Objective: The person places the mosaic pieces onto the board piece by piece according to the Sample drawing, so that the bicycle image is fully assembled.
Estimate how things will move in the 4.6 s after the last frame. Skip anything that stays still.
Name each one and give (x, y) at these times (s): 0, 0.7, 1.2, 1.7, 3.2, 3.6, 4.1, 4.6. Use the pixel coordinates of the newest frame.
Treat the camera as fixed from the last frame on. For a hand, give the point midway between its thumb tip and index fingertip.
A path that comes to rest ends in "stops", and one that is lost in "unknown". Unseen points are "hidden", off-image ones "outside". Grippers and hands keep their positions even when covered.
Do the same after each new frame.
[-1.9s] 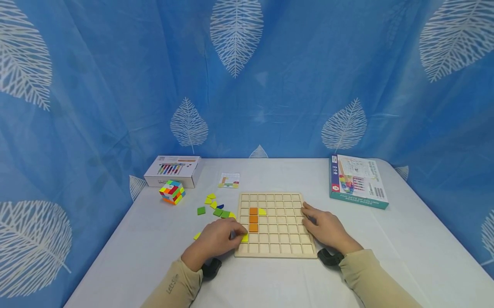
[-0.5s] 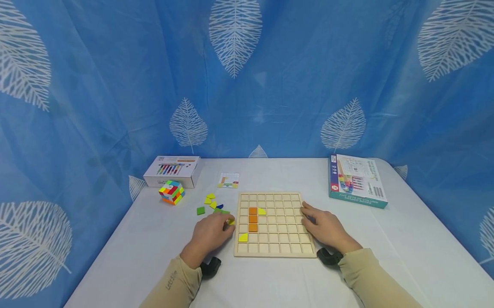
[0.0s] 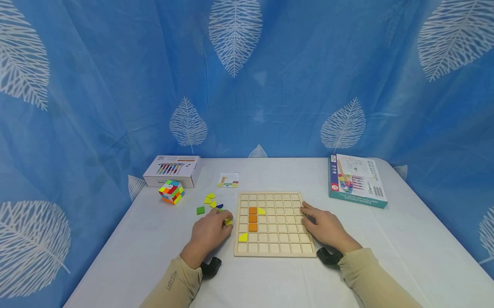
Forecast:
yellow quarter-circle mosaic piece: (229, 222) (230, 225) (231, 226) (232, 222) (252, 233) (253, 237) stops
left hand: (233, 224) (231, 225) (232, 227) (233, 224) (252, 237) stops

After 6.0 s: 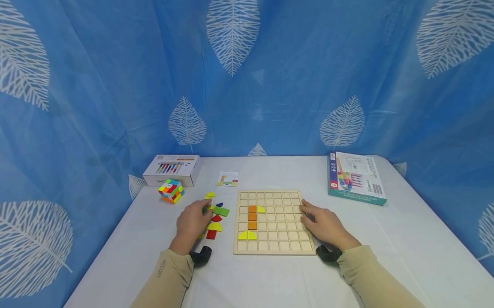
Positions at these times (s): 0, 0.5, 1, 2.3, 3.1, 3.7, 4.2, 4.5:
yellow quarter-circle mosaic piece: (211, 208) (211, 207) (213, 207) (239, 226) (241, 232) stops
left hand: (211, 207) (211, 209) (213, 209) (241, 228) (244, 234) (242, 233) stops

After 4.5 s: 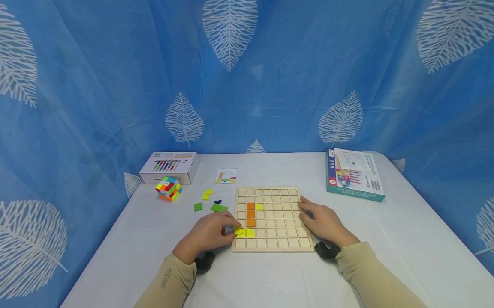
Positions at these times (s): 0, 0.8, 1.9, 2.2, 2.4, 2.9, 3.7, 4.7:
yellow quarter-circle mosaic piece: (239, 231) (235, 231) (236, 242) (236, 242) (235, 244) (237, 244) (242, 243) (241, 241)
left hand: (239, 233) (240, 236) (240, 246) (240, 246) (239, 247) (239, 247) (243, 245) (233, 222)

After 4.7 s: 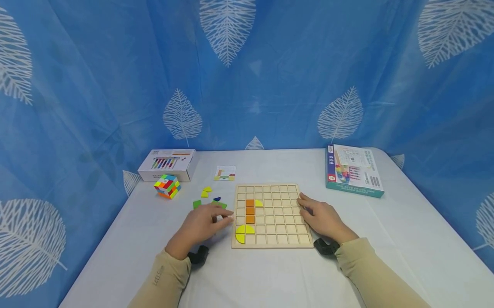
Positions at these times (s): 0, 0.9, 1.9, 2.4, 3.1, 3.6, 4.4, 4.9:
yellow quarter-circle mosaic piece: (205, 194) hidden (207, 202) (208, 202) (212, 199) (215, 198) (248, 228) (251, 240)
left hand: (233, 219) (209, 205) (208, 204) (208, 204) (208, 204) (215, 202) (247, 235) (252, 246)

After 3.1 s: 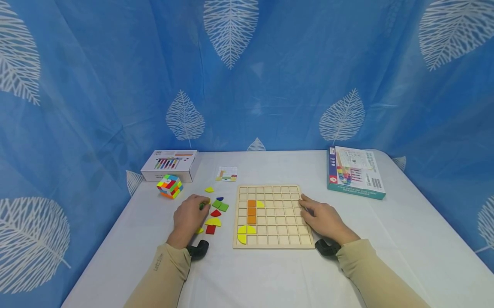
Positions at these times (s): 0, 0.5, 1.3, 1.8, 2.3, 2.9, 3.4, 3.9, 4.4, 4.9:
yellow quarter-circle mosaic piece: (214, 200) (217, 198) (250, 228) (253, 240) stops
left hand: (210, 204) (217, 202) (249, 235) (253, 247) (253, 246) (253, 245) (252, 241) (242, 226) (220, 210) (200, 203)

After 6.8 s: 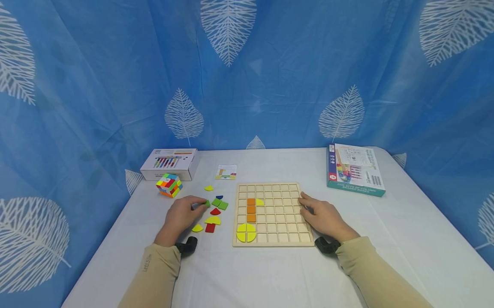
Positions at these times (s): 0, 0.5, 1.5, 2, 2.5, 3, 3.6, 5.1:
green square mosaic piece: (207, 204) (218, 208) (244, 217) (253, 222) (261, 230) (263, 233) (263, 228) (262, 227)
left hand: (207, 206) (220, 208) (245, 220) (255, 226) (263, 234) (264, 236) (265, 234) (217, 205)

